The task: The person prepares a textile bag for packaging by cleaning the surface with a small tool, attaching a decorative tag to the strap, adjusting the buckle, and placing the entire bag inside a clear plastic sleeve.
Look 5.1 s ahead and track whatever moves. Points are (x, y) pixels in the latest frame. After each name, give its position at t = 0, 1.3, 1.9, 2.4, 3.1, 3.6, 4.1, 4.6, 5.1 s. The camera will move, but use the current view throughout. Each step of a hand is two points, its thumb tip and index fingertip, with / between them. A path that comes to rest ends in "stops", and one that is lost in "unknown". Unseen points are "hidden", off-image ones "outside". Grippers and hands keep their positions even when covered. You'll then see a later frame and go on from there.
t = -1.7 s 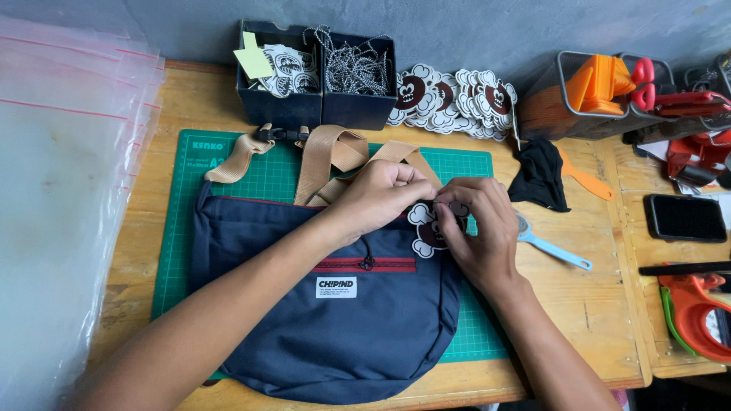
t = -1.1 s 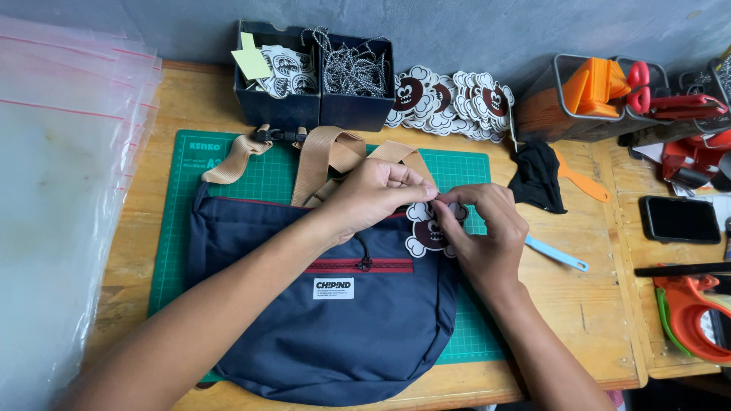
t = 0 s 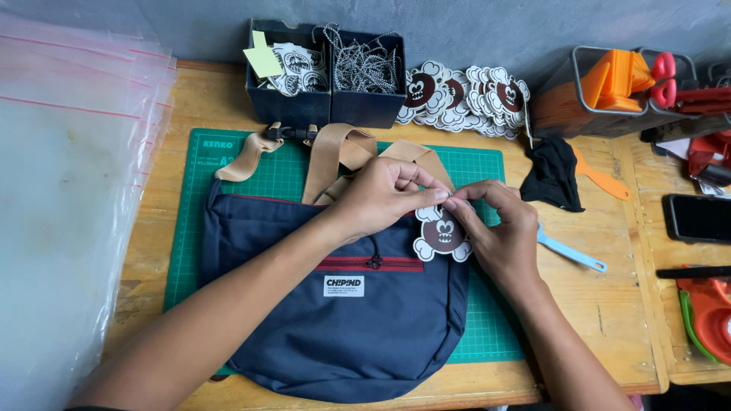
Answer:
left hand: (443, 197)/(446, 190) (438, 201)/(453, 193) (444, 199)/(449, 189) (439, 183)/(445, 179) (440, 197)/(449, 182) (437, 199)/(446, 185) stops

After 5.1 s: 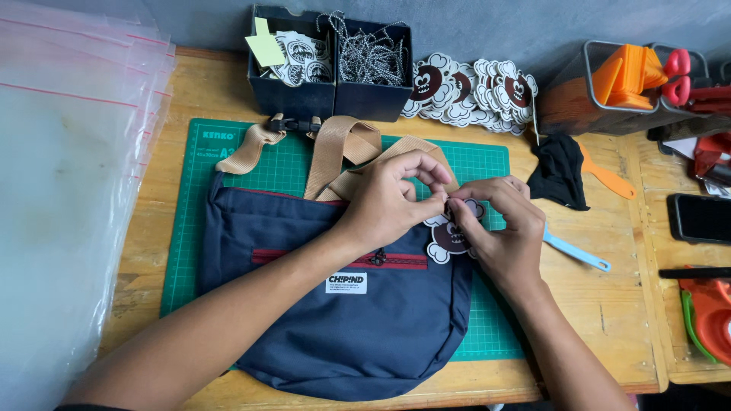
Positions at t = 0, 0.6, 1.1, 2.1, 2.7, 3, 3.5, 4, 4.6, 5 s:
left hand: (443, 198)/(448, 178) (442, 201)/(451, 187) (447, 199)/(446, 203) (450, 199)/(455, 165) (446, 197)/(454, 168) (450, 196)/(456, 165) (443, 188)/(452, 160) (438, 180)/(444, 156) (449, 190)/(450, 183) (454, 194)/(450, 190)

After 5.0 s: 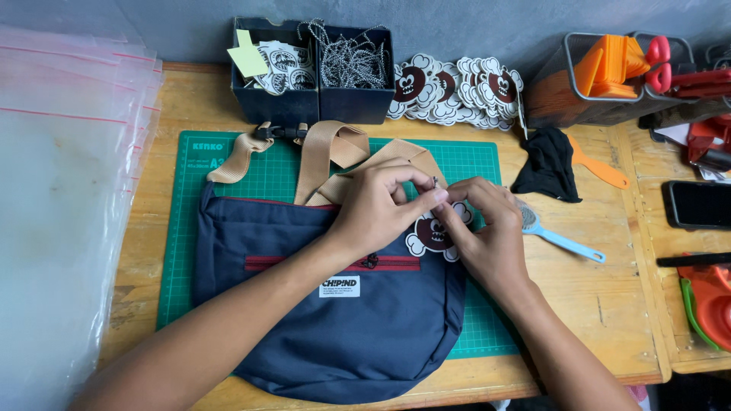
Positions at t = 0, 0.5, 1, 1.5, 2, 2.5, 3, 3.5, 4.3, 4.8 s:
navy shoulder bag with tan strap: (333, 290) (333, 290) (337, 295) (347, 299) (356, 303) (351, 310) (320, 351) (281, 369) (291, 345) (298, 329)
skull-and-crossbones tag with ball chain: (435, 232) (458, 229) (447, 255) (392, 264) stops
left hand: (439, 192)/(436, 188) (418, 190)/(440, 170) (425, 196)/(440, 191) (442, 211)/(444, 205) (444, 211)/(454, 194) (292, 173)/(286, 140) (298, 191)/(282, 158) (124, 116)/(100, 90) outside/(5, 120) (39, 122)/(19, 129)
right hand: (436, 200)/(441, 205) (463, 199)/(460, 181) (457, 233)/(456, 214) (462, 203)/(464, 187) (458, 211)/(458, 192) (459, 218)/(451, 207) (403, 233)/(406, 171) (451, 146)/(469, 157) (550, 118)/(552, 144) (506, 137)/(510, 137)

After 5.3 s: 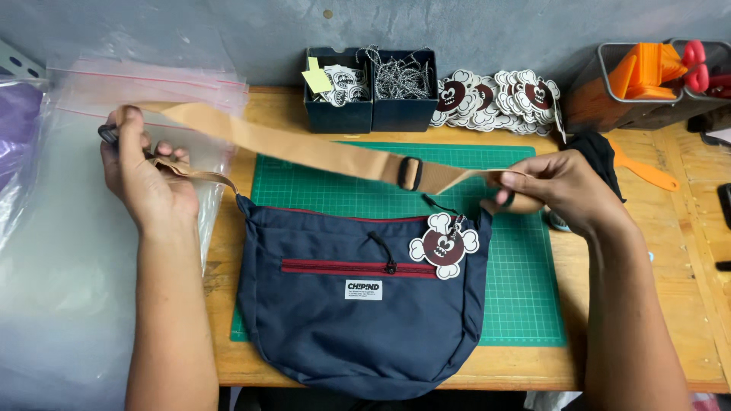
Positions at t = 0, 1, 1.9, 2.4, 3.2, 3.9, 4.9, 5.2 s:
navy shoulder bag with tan strap: (363, 292) (369, 292) (367, 291) (366, 289) (369, 293) (381, 287) (403, 286) (403, 287)
left hand: (132, 114)/(125, 125) (361, 188)/(378, 163) (376, 187)/(355, 205) (247, 123)/(246, 148) (236, 150)/(231, 144) (220, 138)/(215, 145) (234, 158)/(241, 150) (191, 117)/(191, 118)
right hand: (500, 179)/(498, 197) (410, 197)/(403, 165) (411, 200)/(409, 164) (470, 186)/(466, 160) (490, 148)/(476, 137) (521, 138)/(502, 132) (556, 125)/(543, 134) (543, 131)/(527, 133)

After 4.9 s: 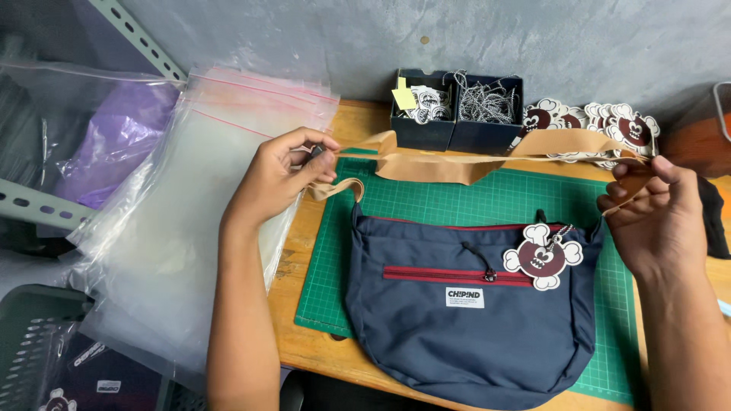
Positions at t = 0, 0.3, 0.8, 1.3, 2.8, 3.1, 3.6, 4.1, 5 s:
navy shoulder bag with tan strap: (468, 300) (468, 301) (469, 295) (465, 294) (445, 295) (441, 294) (444, 296) (441, 302) (440, 307)
left hand: (333, 157)/(338, 151) (304, 119)/(303, 120) (250, 107)/(258, 111) (243, 107)/(253, 119) (244, 150)/(222, 133) (252, 138)/(226, 128) (303, 154)/(306, 118) (417, 196)/(436, 183) (415, 229)/(410, 229)
right hand: (657, 161)/(640, 168) (641, 165)/(621, 165) (667, 167)/(658, 172) (621, 166)/(625, 170) (569, 209)/(566, 211) (558, 217)/(558, 213) (560, 231)/(536, 233) (555, 237)/(504, 243) (441, 177)/(426, 180)

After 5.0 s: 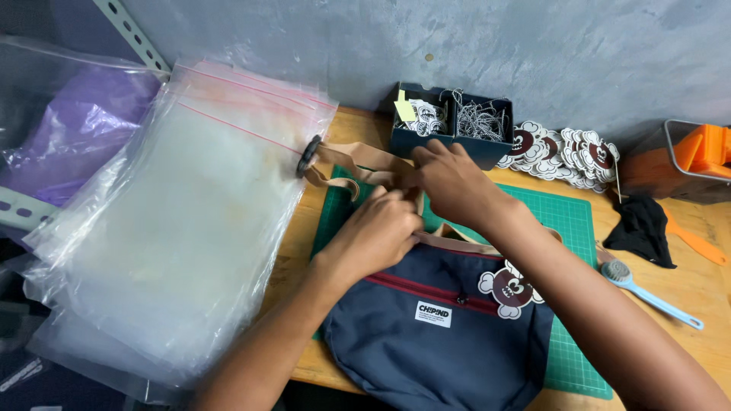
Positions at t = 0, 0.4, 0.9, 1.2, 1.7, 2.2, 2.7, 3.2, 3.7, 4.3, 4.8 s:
left hand: (416, 239)/(411, 238) (408, 235)/(389, 235) (408, 234)/(388, 235) (413, 235)/(394, 239) (415, 227)/(398, 231) (408, 237)/(405, 228) (412, 233)/(392, 222) (411, 210)/(402, 219) (419, 218)/(401, 220) (407, 219)/(422, 206) (421, 224)/(425, 208)
right hand: (436, 189)/(422, 191) (455, 221)/(462, 206) (435, 238)/(459, 235) (493, 215)/(499, 216) (497, 232)/(499, 228) (490, 262)/(491, 220) (505, 238)/(506, 236) (496, 230)/(506, 226) (504, 230)/(508, 225) (498, 229)/(495, 220) (500, 234)/(505, 206)

